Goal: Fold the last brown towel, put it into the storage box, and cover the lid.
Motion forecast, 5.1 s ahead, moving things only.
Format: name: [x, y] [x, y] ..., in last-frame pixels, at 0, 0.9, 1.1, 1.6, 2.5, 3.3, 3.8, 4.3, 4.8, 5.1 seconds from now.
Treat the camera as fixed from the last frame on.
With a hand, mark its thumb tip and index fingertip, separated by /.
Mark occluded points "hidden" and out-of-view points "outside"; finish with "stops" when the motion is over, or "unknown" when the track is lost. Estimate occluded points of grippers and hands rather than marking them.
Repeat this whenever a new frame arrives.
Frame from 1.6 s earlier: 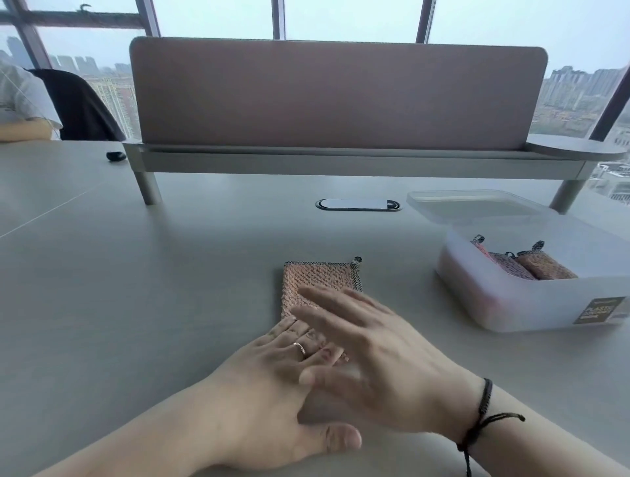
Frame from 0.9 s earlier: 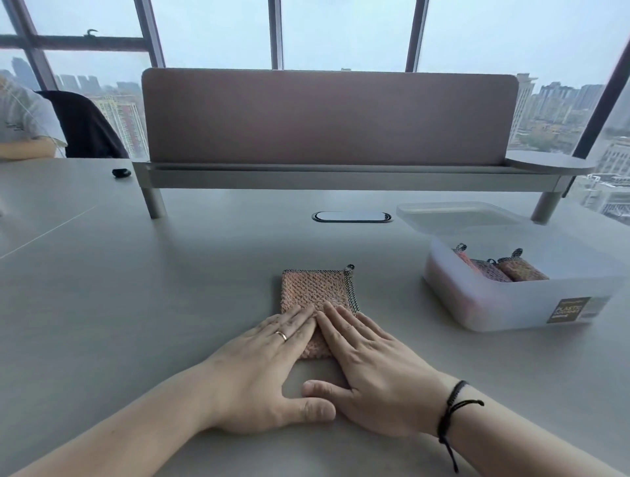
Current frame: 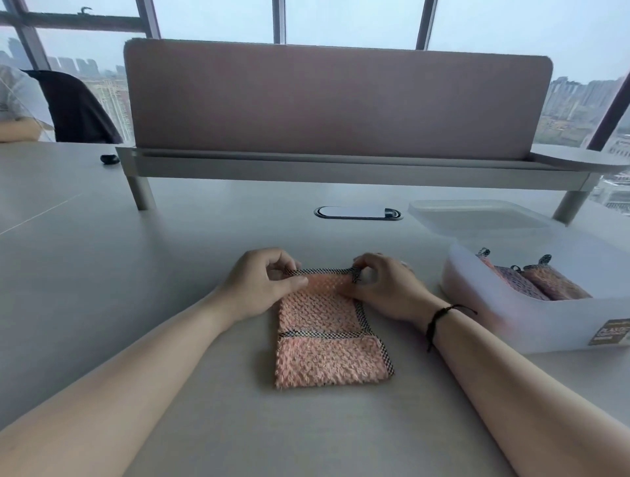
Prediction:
brown knitted towel: [327, 329] [325, 330] [325, 331] [328, 341] [330, 349] [327, 350] [317, 357] [324, 351] [321, 341] [329, 330]
left hand: [304, 283]/[294, 278] [303, 273]/[298, 271] [303, 277]/[298, 262] [294, 308]/[296, 296] [275, 327]/[292, 338] [296, 341]/[298, 333] [324, 367]/[337, 345] [308, 411]/[329, 331] [305, 386]/[313, 340] [302, 338]/[298, 335]
right hand: [337, 287]/[349, 275] [336, 272]/[340, 274] [336, 278]/[352, 280] [353, 311]/[347, 302] [370, 330]/[350, 330] [370, 335]/[359, 340] [311, 356]/[298, 304] [335, 395]/[327, 311] [344, 361]/[330, 310] [348, 380]/[333, 326]

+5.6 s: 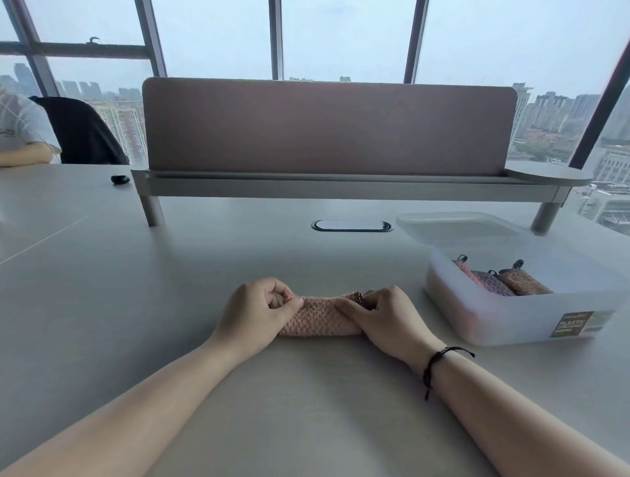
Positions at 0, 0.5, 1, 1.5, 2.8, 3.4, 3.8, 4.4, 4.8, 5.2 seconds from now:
brown knitted towel: [321, 317] [321, 319] [338, 322] [336, 319] [320, 317] [335, 312] [370, 311] [520, 228] [515, 268] [456, 287]
left hand: [300, 299]/[291, 305] [300, 301]/[288, 302] [361, 349]/[345, 292] [369, 364]/[352, 295] [342, 346]/[332, 290] [328, 321]/[320, 324] [378, 326]/[372, 323] [542, 232]/[516, 247] [455, 262]/[468, 250] [421, 249]/[437, 241]
right hand: [337, 299]/[379, 321] [335, 301]/[379, 325] [340, 295]/[378, 326] [350, 329]/[392, 342] [328, 326]/[323, 293] [360, 296]/[372, 293] [393, 300]/[382, 293] [529, 220]/[516, 216] [534, 260]/[518, 257] [481, 281]/[469, 281]

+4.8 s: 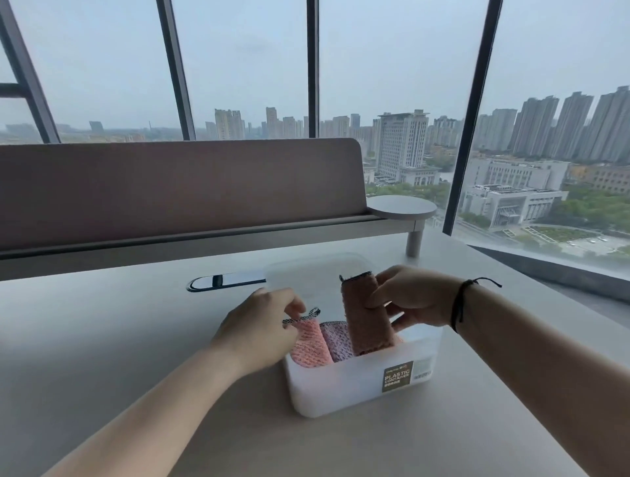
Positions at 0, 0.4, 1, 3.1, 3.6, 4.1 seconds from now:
brown knitted towel: [366, 315] [318, 342] [319, 349] [168, 417] [168, 417] hidden
translucent plastic storage box with hinged lid: [362, 362] [362, 362] [362, 362] hidden [104, 443] [71, 454]
left hand: [292, 329]/[307, 312] [258, 321]/[278, 306] [311, 340]/[305, 319] unknown
right hand: [371, 310]/[362, 306] [328, 340]/[319, 340] [328, 341]/[321, 339] unknown

